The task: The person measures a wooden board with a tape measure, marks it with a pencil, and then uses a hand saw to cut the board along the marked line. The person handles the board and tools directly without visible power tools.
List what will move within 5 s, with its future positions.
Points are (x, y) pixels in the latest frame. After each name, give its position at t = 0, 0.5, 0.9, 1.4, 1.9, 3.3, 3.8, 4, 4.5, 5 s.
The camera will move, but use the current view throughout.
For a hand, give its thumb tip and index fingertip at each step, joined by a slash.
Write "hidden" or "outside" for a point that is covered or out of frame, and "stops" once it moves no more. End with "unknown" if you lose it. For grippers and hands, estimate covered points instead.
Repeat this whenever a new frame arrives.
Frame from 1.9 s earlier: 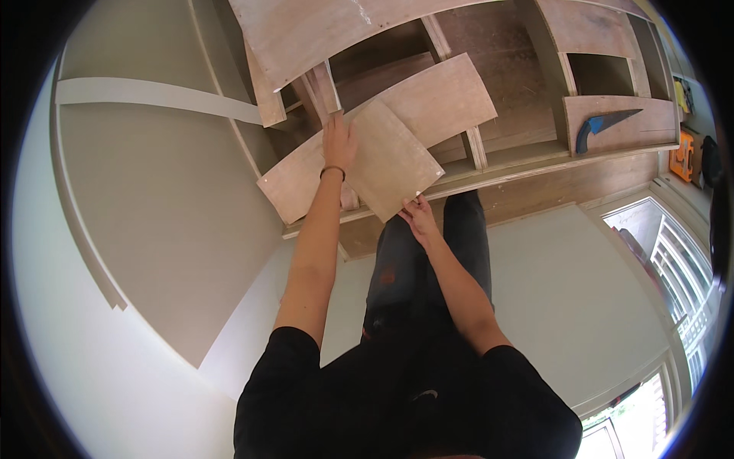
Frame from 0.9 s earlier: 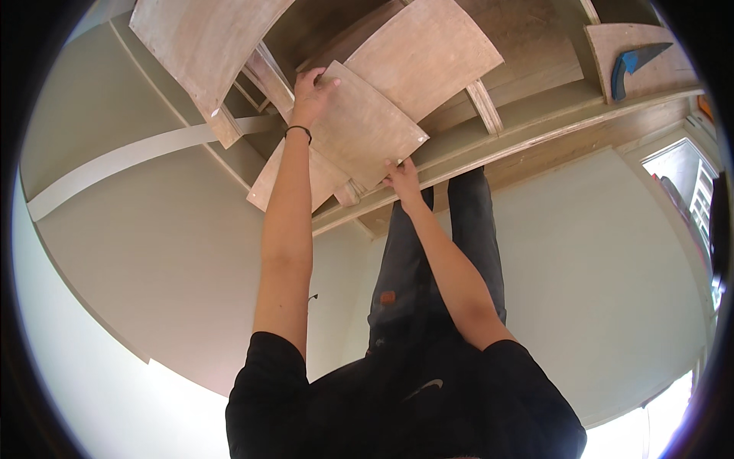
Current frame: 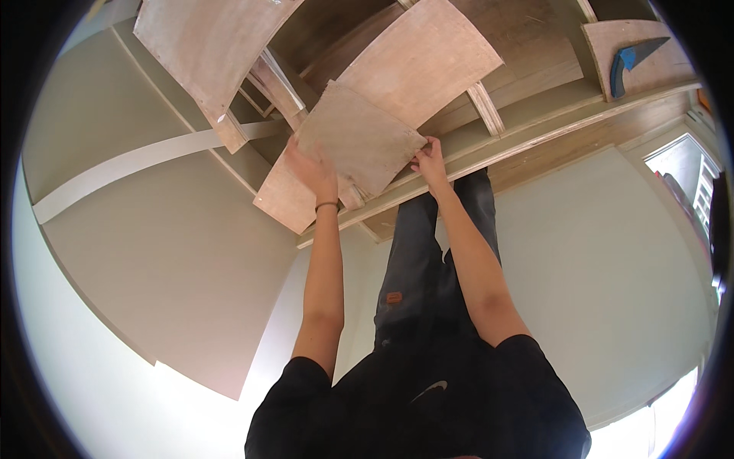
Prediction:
small square plywood piece: (360, 138) (361, 131) (361, 131) (367, 135) stops
left hand: (318, 140)/(293, 136) (336, 74)/(333, 69) (341, 71)/(338, 65) (343, 80)/(331, 82) (354, 72)/(342, 71) (351, 70)/(346, 76) stops

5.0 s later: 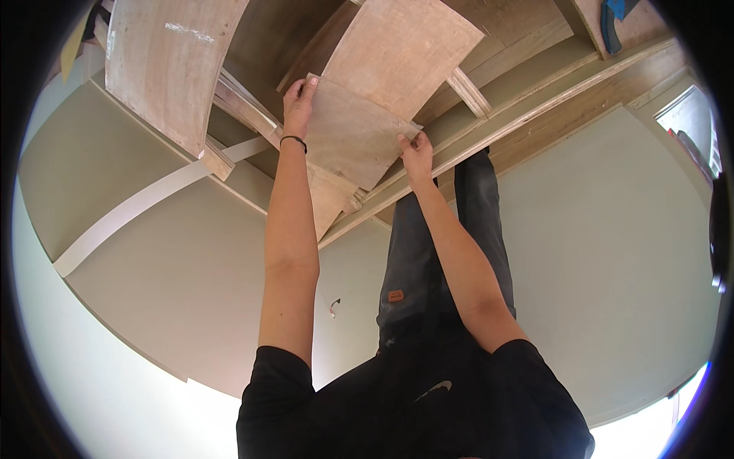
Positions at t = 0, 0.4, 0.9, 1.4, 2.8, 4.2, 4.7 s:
small square plywood piece: (353, 133) (355, 132) (354, 132) (353, 131) (353, 133) (344, 128) (341, 125)
left hand: (316, 78)/(315, 84) (316, 78)/(316, 83) (316, 78)/(316, 83) (316, 77)/(317, 83) (315, 79)/(316, 81) (373, 134)/(311, 99) (373, 127)/(311, 91)
right hand: (399, 136)/(403, 134) (399, 134)/(403, 130) (399, 135)/(404, 132) (400, 136)/(404, 131) (398, 135)/(402, 131) (415, 137)/(429, 130) (689, 339)/(688, 345)

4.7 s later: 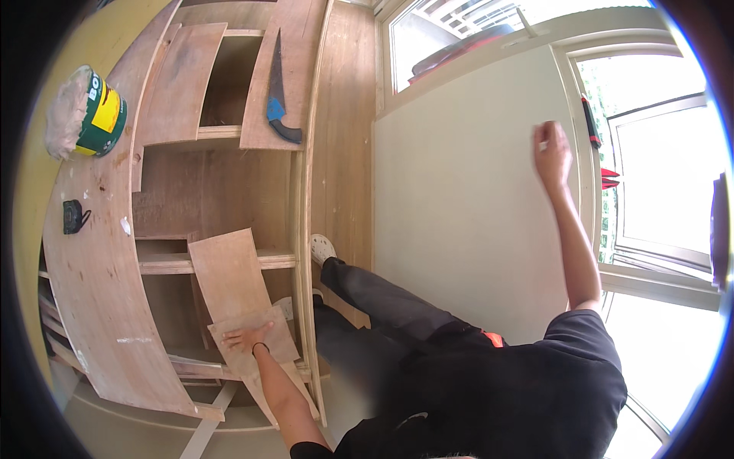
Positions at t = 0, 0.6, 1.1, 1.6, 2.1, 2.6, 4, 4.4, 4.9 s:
small metal knife blade: hidden (573, 124) (328, 210) (221, 306) (217, 310) stops
right hand: (535, 131)/(540, 133) (570, 128)/(576, 125) (323, 211)/(317, 203) (224, 301)/(221, 302) (221, 308)/(217, 309) (224, 310)/(220, 307) stops

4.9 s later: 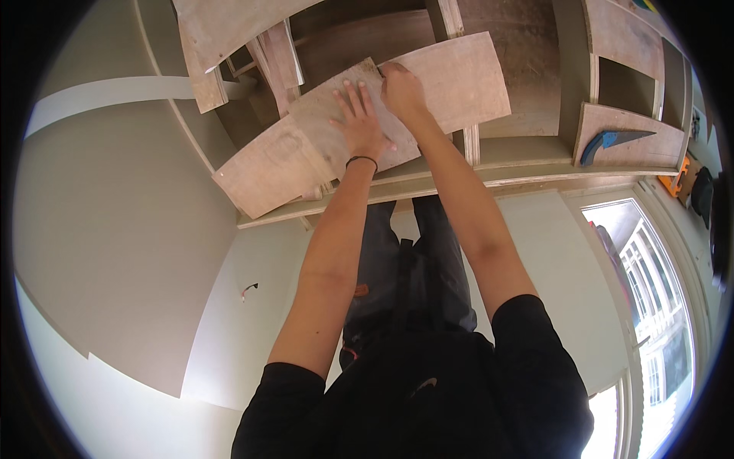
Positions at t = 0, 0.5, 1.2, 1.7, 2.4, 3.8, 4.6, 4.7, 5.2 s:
small metal knife blade: (381, 71) (405, 122) (389, 80) (375, 72) hidden (407, 110) (376, 75) (372, 66) (398, 114)
right hand: (386, 78)/(386, 74) (411, 132)/(410, 127) (391, 85)/(392, 78) (374, 76)/(375, 72) (375, 88)/(377, 77) (409, 118)/(413, 116) (378, 76)/(380, 72) (376, 78)/(379, 70) (402, 136)/(402, 123)

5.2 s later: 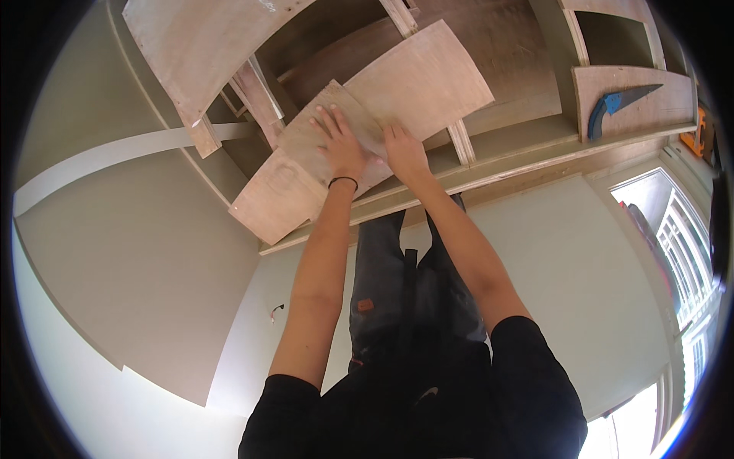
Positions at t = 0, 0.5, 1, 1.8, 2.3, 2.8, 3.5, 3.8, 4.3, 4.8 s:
small metal knife blade: (383, 126) (418, 143) (344, 85) (420, 172) (369, 73) (382, 93) (371, 107) (413, 156) (356, 82) (358, 92)
right hand: (392, 147)/(389, 134) (421, 151)/(423, 146) (348, 88)/(351, 85) (422, 172)/(421, 166) (376, 76)/(379, 71) (384, 98)/(388, 93) (380, 116)/(377, 111) (422, 167)/(420, 159) (361, 85)/(364, 81) (365, 101)/(367, 95)

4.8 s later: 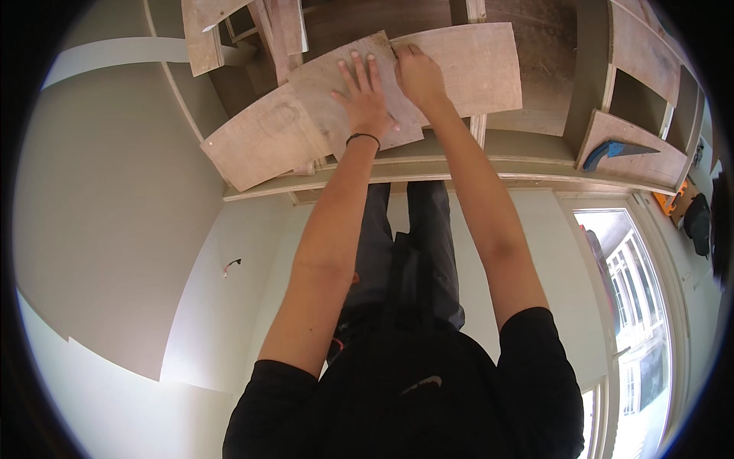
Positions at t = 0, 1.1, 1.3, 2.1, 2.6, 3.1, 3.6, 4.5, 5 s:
small square plywood piece: (357, 96) (357, 95) (357, 95) (357, 95) (313, 114) (255, 29) hidden hidden hidden
small metal knife blade: (395, 52) (391, 40) (406, 84) (490, 195) (469, 241) (453, 244) (440, 244) outside hidden
left hand: (395, 124)/(370, 58) (396, 126)/(370, 58) (395, 123)/(368, 58) (360, 125)/(308, 141) (287, 152)/(278, 138) (232, 97)/(233, 75) outside (341, 237)/(339, 225) (344, 63)/(326, 54)
right hand: (400, 63)/(402, 58) (392, 48)/(394, 43) (411, 93)/(410, 86) (487, 198)/(490, 199) (469, 244)/(470, 244) (452, 249)/(454, 248) (438, 248)/(443, 244) (541, 71)/(563, 67) (575, 154)/(593, 159)

